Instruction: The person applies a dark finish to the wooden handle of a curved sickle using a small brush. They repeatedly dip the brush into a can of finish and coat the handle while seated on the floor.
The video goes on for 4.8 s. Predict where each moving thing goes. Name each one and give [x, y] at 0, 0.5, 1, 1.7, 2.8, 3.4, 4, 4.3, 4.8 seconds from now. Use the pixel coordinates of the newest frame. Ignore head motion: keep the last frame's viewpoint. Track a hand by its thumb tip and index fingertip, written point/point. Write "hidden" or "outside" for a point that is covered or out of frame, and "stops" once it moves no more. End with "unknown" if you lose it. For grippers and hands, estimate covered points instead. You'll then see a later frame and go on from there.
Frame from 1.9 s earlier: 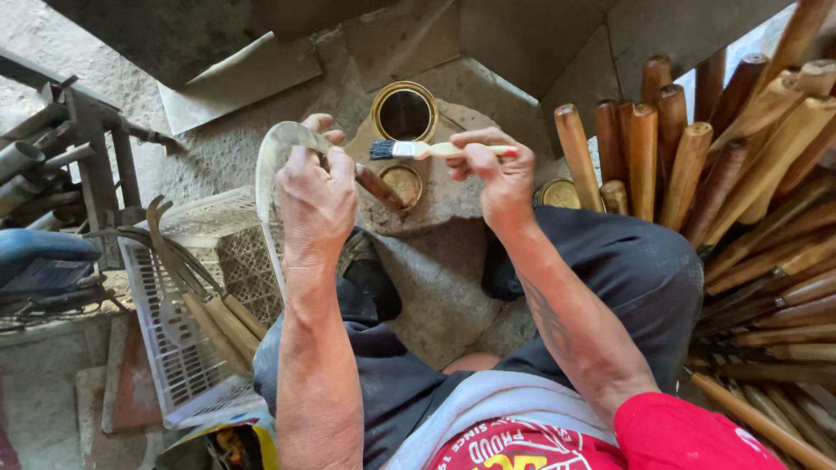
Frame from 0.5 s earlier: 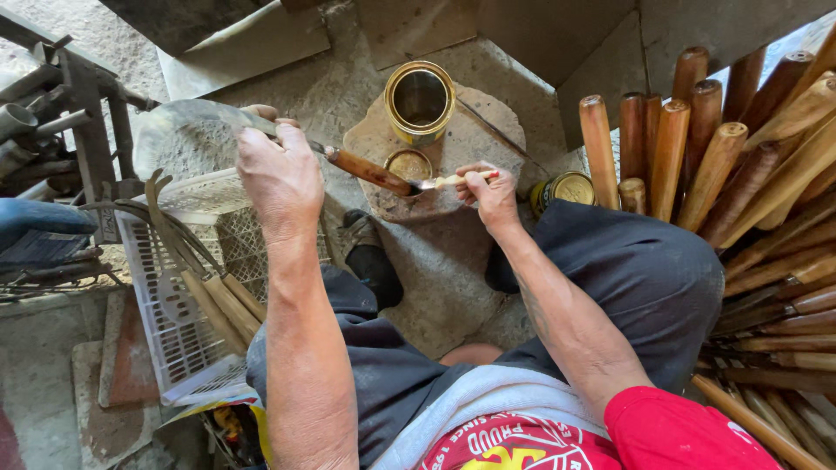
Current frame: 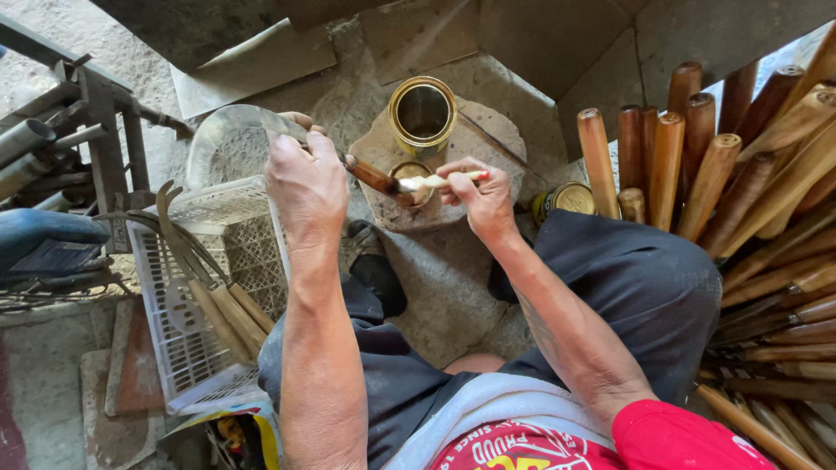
curved sickle with wooden handle: [272, 121] [288, 112] [307, 113] [308, 125] [318, 120] [292, 124] [280, 120] [300, 113] [318, 110]
small paintbrush with pale handle: [438, 181] [449, 167] [458, 169] [464, 160] [456, 159] [461, 188] [445, 194] [433, 192] [432, 179]
left hand: [312, 131]/[308, 127] [335, 130]/[328, 120] [348, 129]/[352, 123] [358, 140]/[361, 131] [357, 131]/[340, 134] [342, 130]/[327, 140] [320, 126]/[320, 147] [334, 125]/[333, 131] [353, 124]/[348, 126]
right hand: [453, 172]/[440, 172] [483, 156]/[468, 154] [491, 160]/[478, 158] [506, 156]/[491, 153] [501, 161]/[487, 157] [485, 174]/[473, 172] [456, 189]/[449, 188] [440, 190]/[431, 190] [447, 179]/[433, 176]

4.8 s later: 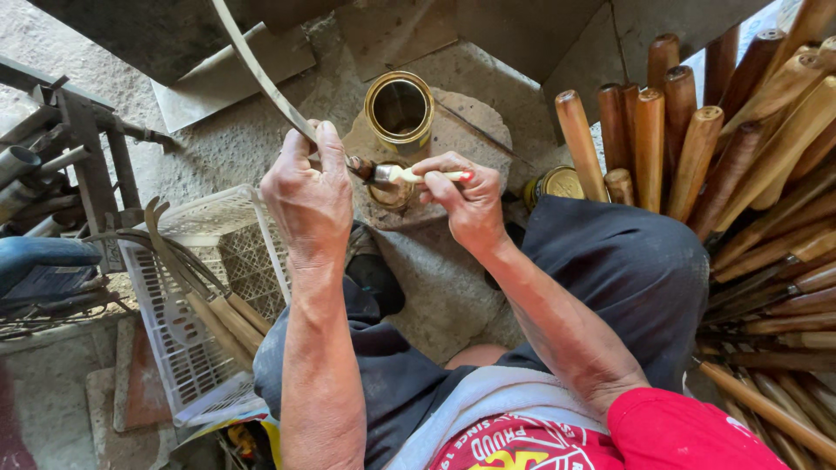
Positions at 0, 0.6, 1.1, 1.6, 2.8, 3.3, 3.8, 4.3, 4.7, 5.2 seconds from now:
curved sickle with wooden handle: [291, 115] [289, 117] [263, 127] [257, 132] [277, 121] [275, 126] [257, 133] [258, 131] [259, 127] [273, 116]
small paintbrush with pale handle: [415, 175] [433, 161] [427, 169] [436, 187] [423, 156] [427, 161] [426, 170] [435, 181] [429, 185] [415, 178]
left hand: [328, 126]/[323, 128] [341, 124]/[323, 130] [316, 126]/[303, 136] [312, 128]/[298, 143] [345, 131]/[323, 140] [344, 132]/[322, 142] [326, 132]/[303, 139] [328, 134]/[310, 142] [332, 131]/[312, 141] [349, 133]/[327, 141]
right hand: [430, 174]/[417, 172] [461, 155]/[446, 153] [459, 160]/[447, 161] [450, 175]/[442, 178] [467, 162]/[449, 159] [462, 158]/[447, 157] [457, 163]/[446, 164] [450, 169]/[442, 170] [442, 176]/[433, 178] [435, 177]/[423, 178]

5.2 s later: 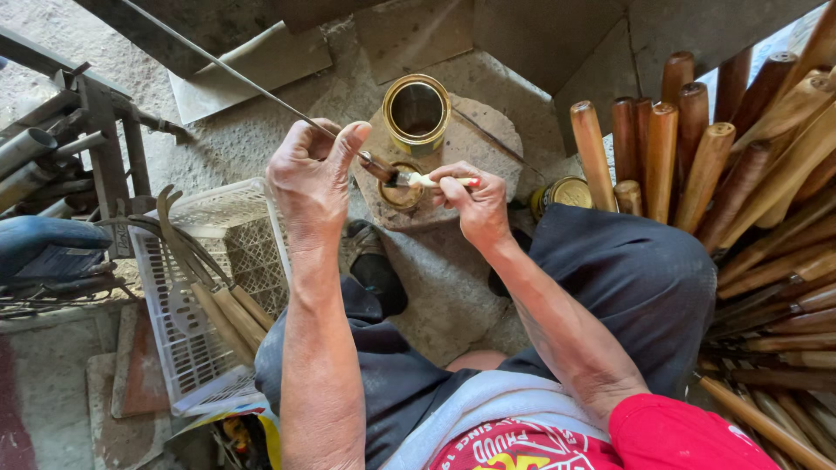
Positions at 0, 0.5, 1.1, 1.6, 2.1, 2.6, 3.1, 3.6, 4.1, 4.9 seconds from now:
curved sickle with wooden handle: [294, 111] [292, 116] [293, 133] [272, 142] [267, 143] [276, 138] [313, 136] [314, 138] [323, 127] [327, 116]
small paintbrush with pale handle: [426, 180] [432, 162] [440, 165] [433, 171] [447, 183] [431, 184] [422, 172] [450, 135] [431, 105] [486, 113]
left hand: [366, 131]/[344, 138] [368, 130]/[346, 135] [348, 125]/[331, 126] [316, 129]/[312, 137] [318, 129]/[320, 146] [326, 130]/[321, 141] [355, 130]/[346, 142] [354, 129]/[351, 147] [360, 121]/[351, 138] [361, 116]/[360, 125]
right hand: [446, 180]/[434, 180] [474, 168]/[457, 164] [475, 163]/[459, 160] [464, 168]/[453, 165] [466, 170]/[457, 169] [442, 178]/[432, 179] [443, 173]/[430, 171] [486, 139]/[471, 135] [423, 100]/[430, 92] [507, 104]/[497, 103]

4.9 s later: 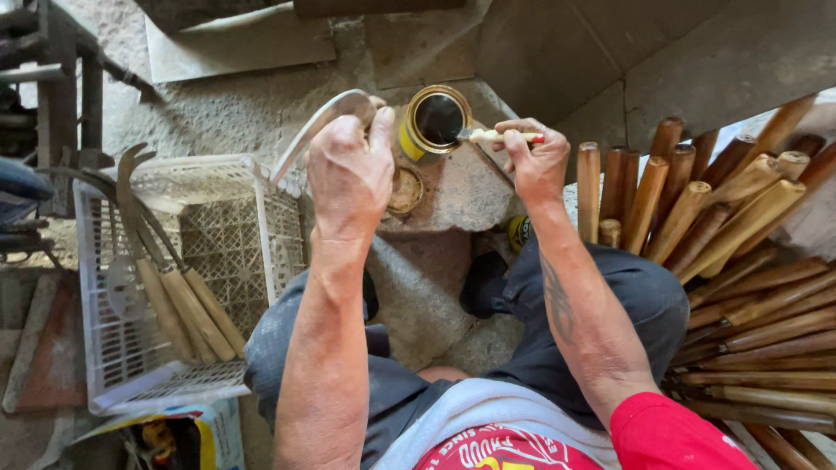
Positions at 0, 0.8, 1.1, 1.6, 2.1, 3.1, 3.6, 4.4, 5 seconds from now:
curved sickle with wooden handle: [351, 103] [326, 106] [330, 109] [328, 110] [307, 111] [280, 109] [297, 115] [333, 122] [339, 120]
small paintbrush with pale handle: [487, 136] [479, 173] [453, 174] [459, 172] [437, 167] [438, 204] [427, 193] [463, 169] [449, 181]
left hand: [387, 111]/[380, 120] [373, 115]/[366, 123] [380, 119]/[370, 126] [380, 121]/[364, 125] [360, 119]/[347, 119] [335, 110]/[328, 122] [354, 121]/[345, 123] [392, 153]/[387, 141] [371, 154]/[372, 130]
right hand: [509, 131]/[499, 128] [513, 174]/[498, 169] [498, 175]/[479, 172] [504, 176]/[486, 170] [484, 171]/[469, 165] [462, 196]/[451, 193] [450, 189]/[438, 185] [511, 177]/[494, 168] [490, 185]/[473, 178]

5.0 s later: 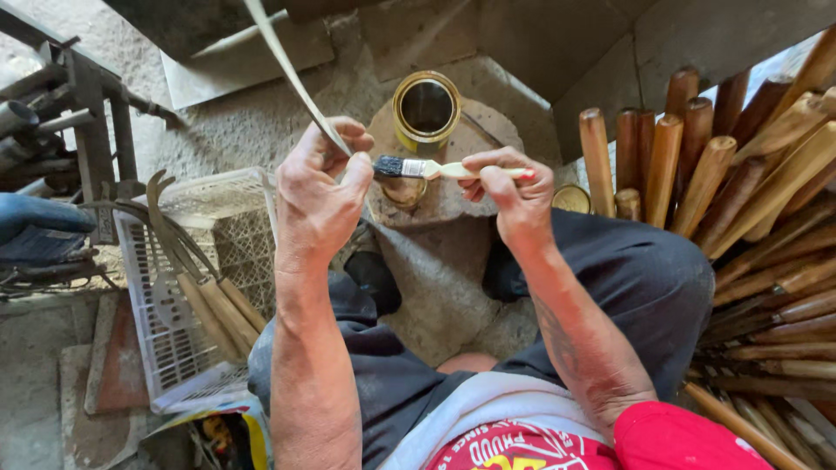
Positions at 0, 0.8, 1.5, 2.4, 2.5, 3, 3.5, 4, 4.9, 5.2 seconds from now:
curved sickle with wooden handle: [324, 125] [292, 127] [260, 133] [257, 121] [262, 122] [266, 129] [182, 198] [188, 210] [154, 202] [150, 204]
small paintbrush with pale handle: [447, 170] [440, 184] [449, 190] [411, 180] [407, 174] [406, 165] [396, 213] [390, 213] [431, 203] [439, 202]
left hand: [361, 154]/[359, 130] [322, 148]/[327, 128] [285, 145]/[272, 132] [301, 140]/[300, 142] [307, 138]/[305, 139] [316, 146]/[313, 151] [240, 193]/[245, 198] [239, 202]/[238, 204] [186, 189]/[187, 195] [184, 190]/[182, 195]
right hand: [490, 169]/[472, 164] [472, 179]/[458, 177] [466, 180]/[456, 181] [431, 175]/[417, 175] [431, 173]/[416, 172] [441, 161]/[423, 155] [431, 203]/[412, 200] [429, 204]/[410, 201] [458, 197]/[443, 196] [458, 197]/[446, 195]

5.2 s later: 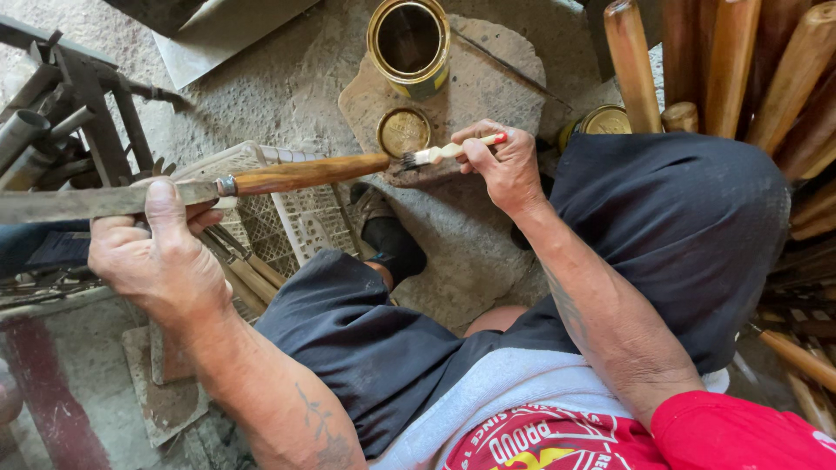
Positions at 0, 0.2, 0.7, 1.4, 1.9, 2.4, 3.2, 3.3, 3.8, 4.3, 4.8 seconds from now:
curved sickle with wooden handle: [131, 200] [138, 198] [172, 173] [223, 149] [206, 171] [124, 205] [99, 167] [138, 140] [210, 104] [276, 71] [267, 58]
small paintbrush with pale handle: [449, 150] [445, 150] [420, 163] [422, 135] [417, 140] [433, 142] [448, 130] [449, 126] [445, 132] [455, 128] [448, 127]
left hand: [160, 180]/[163, 185] [169, 179]/[173, 182] [245, 167]/[239, 160] [301, 165]/[289, 158] [290, 181]/[276, 163] [169, 201]/[160, 192] [138, 158]/[122, 144] [186, 124]/[170, 114] [263, 103]/[243, 92] [335, 87]/[322, 71] [312, 81]/[314, 68]
right hand: [469, 141]/[456, 140] [466, 142]/[454, 141] [438, 150]/[423, 153] [481, 108]/[452, 114] [475, 109]/[451, 118] [474, 111]/[452, 122] [469, 113]/[456, 117] [467, 112]/[455, 116] [458, 123]/[449, 124] stops

